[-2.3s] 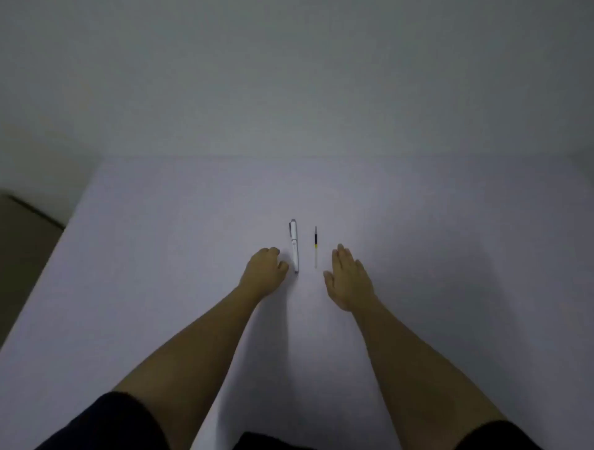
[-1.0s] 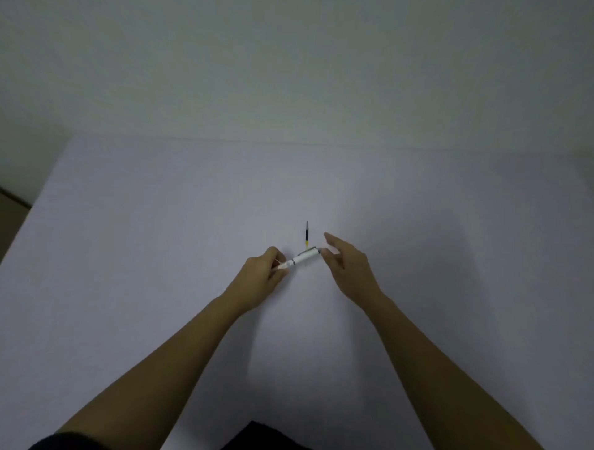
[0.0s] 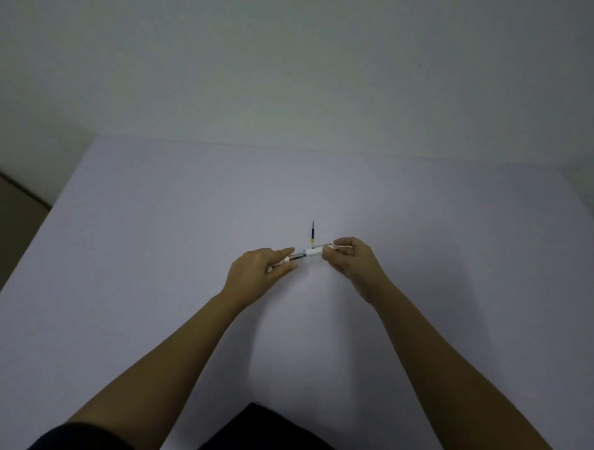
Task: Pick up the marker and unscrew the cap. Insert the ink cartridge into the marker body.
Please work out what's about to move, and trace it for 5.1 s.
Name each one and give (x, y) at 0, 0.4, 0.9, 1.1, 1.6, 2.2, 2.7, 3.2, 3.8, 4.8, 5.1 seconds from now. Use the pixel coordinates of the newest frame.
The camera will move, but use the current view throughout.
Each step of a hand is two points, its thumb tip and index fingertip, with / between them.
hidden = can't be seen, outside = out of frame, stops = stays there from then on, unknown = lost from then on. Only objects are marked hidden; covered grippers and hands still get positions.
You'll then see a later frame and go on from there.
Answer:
white pen barrel: (277, 264) (275, 255) (280, 257) (277, 250) (288, 246) (285, 255) (286, 260) (289, 258) (288, 249) (287, 247) (284, 246)
white pen cap with clip: (318, 251) (329, 259) stops
silver pen tip section: (297, 256) (292, 243) (296, 244) (293, 236) (306, 245) (306, 252) (307, 257) (310, 256) (311, 247) (309, 242) (308, 240)
left hand: (292, 260)/(292, 246) (286, 249)/(282, 238) (290, 252)/(285, 241) (284, 246)/(284, 248) (293, 245)/(293, 243) (292, 254)/(293, 256) (292, 262)/(294, 258) (295, 258)/(297, 254) (294, 251)/(295, 250) (292, 245)/(289, 252) (290, 243)/(285, 254)
right hand: (326, 250)/(330, 247) (332, 250)/(333, 244) (330, 249)/(334, 245) (339, 233)/(336, 232) (307, 237)/(309, 248) (303, 255)/(302, 252) (307, 255)/(312, 263) (310, 256)/(310, 257) (307, 241)/(314, 254) (311, 238)/(315, 238) (312, 235)/(313, 238)

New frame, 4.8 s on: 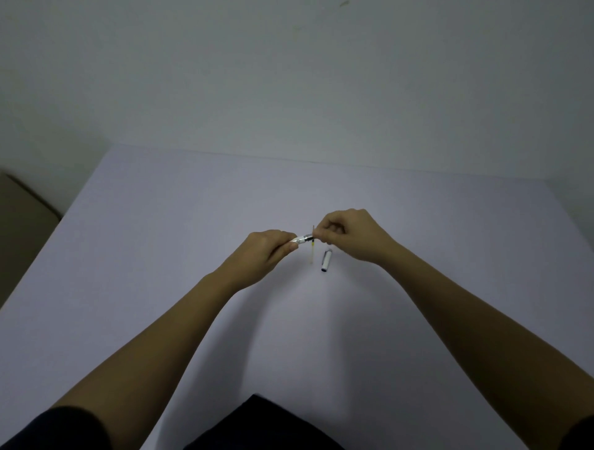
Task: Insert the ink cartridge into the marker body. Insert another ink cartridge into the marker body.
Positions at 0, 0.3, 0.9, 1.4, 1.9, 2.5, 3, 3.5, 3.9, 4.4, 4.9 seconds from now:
white pen barrel: (290, 242) (287, 241) (275, 240) (281, 243) (286, 242) (284, 246) (285, 234) (281, 222) (281, 223) (274, 223) (268, 226)
silver pen tip section: (310, 237) (309, 234) (337, 251) (335, 268) (331, 260) stops
white ink cartridge: hidden hidden (294, 225) (298, 227) (306, 229) (312, 223) (324, 232) (320, 237) stops
clear ink cartridge with black and yellow bands: (313, 245) (313, 245) (313, 245) (313, 245) (313, 245) (313, 245) (313, 245) (313, 245) (313, 245) (308, 232) (302, 216)
left hand: (294, 240)/(291, 247) (293, 238)/(288, 249) (278, 237)/(284, 243) (283, 239)/(288, 245) (292, 239)/(292, 250) (289, 243)/(288, 252) (291, 230)/(284, 245) (286, 221)/(282, 233) (286, 220)/(278, 236) (280, 220)/(271, 236) (273, 220)/(272, 232)
right hand: (312, 233)/(316, 234) (313, 231)/(313, 233) (338, 248)/(345, 243) (335, 266)/(340, 261) (328, 215)/(323, 215) (327, 211)/(326, 213) (323, 218)/(329, 222) (316, 224)/(326, 225) (317, 223)/(326, 225) (312, 227)/(313, 225) (310, 200)/(308, 203)

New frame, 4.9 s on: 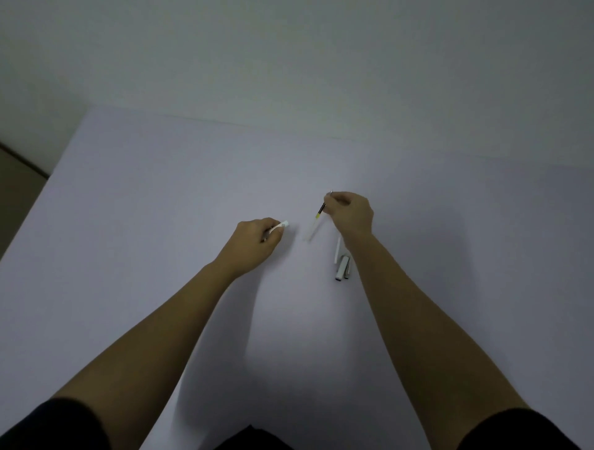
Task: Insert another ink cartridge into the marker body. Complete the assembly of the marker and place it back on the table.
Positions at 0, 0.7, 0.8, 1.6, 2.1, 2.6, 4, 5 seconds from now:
white pen barrel: (275, 229) (297, 239) (298, 240) (297, 228) (297, 220) (299, 224) (299, 249) (300, 249)
silver pen tip section: (348, 269) (348, 269) (348, 269) (348, 269) (348, 269) (355, 275) (326, 241) (327, 249)
clear ink cartridge with black and yellow bands: (317, 216) (341, 209) (343, 209) (319, 215) (319, 206) (318, 211) hidden hidden
left hand: (281, 224)/(280, 235) (301, 236)/(307, 237) (301, 237)/(308, 238) (301, 225)/(304, 231) (298, 218)/(302, 223) (300, 223)/(304, 228) (300, 249)/(305, 253) (302, 249)/(308, 251)
right hand: (329, 196)/(326, 199) (363, 187)/(360, 191) (363, 189)/(361, 192) (334, 202)/(330, 209) (357, 265)/(360, 263) (354, 271)/(355, 271) (329, 238)/(333, 235) (334, 236)/(331, 247)

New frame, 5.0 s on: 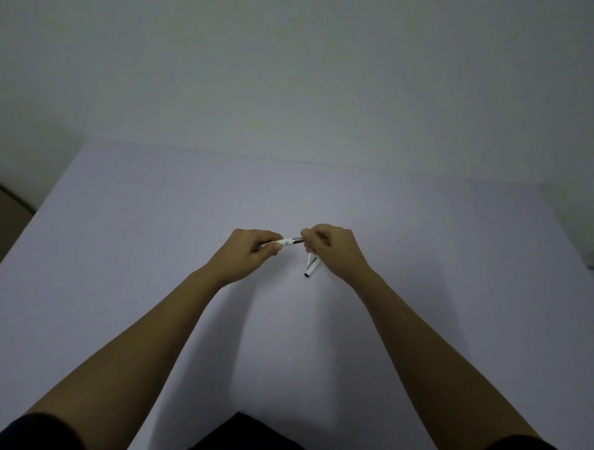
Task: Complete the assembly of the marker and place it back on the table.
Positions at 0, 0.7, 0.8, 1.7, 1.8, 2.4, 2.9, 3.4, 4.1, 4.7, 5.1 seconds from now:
white pen cap with clip: (313, 267) (313, 267) (313, 267) (313, 267) (313, 267) (313, 267) (313, 267) (315, 267) (321, 224) (299, 231) (290, 230)
silver pen tip section: (299, 240) (300, 237) (301, 239) (305, 239) (309, 234) (313, 235) (305, 230) (296, 221) (295, 234) hidden hidden
left hand: (278, 242)/(284, 245) (280, 241)/(286, 243) (281, 242)/(288, 243) (283, 243)/(286, 251) (283, 242)/(286, 251) (285, 241)/(288, 249) (277, 240)/(283, 246) (273, 232)/(279, 237) (272, 244)/(276, 250) (277, 243)/(277, 252) (283, 252)/(274, 268)
right hand: (304, 230)/(303, 241) (307, 234)/(305, 239) (306, 231)/(306, 239) (309, 235)/(310, 235) (307, 240)/(307, 231) (309, 236)/(308, 230) (327, 231)/(323, 234) (316, 260)/(322, 264) (324, 222)/(321, 221) (300, 228)/(296, 231) (320, 232)/(312, 238)

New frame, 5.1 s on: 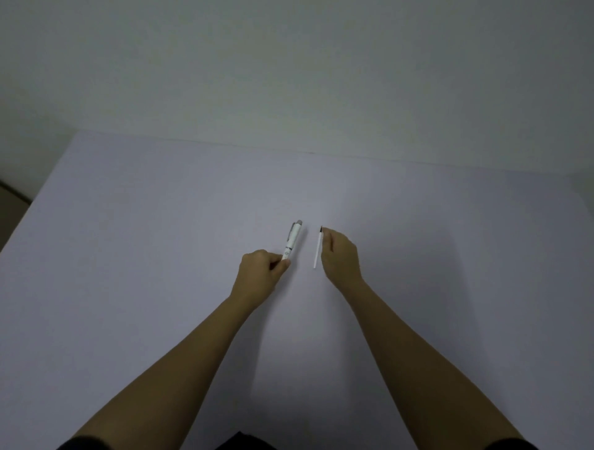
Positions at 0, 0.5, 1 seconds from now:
white pen barrel: (283, 260) (288, 250) (290, 247)
left hand: (287, 258)/(277, 275) (291, 246)/(285, 249) (296, 246)/(285, 244)
right hand: (328, 236)/(319, 241) (326, 262)/(332, 241) (325, 262)/(332, 241)

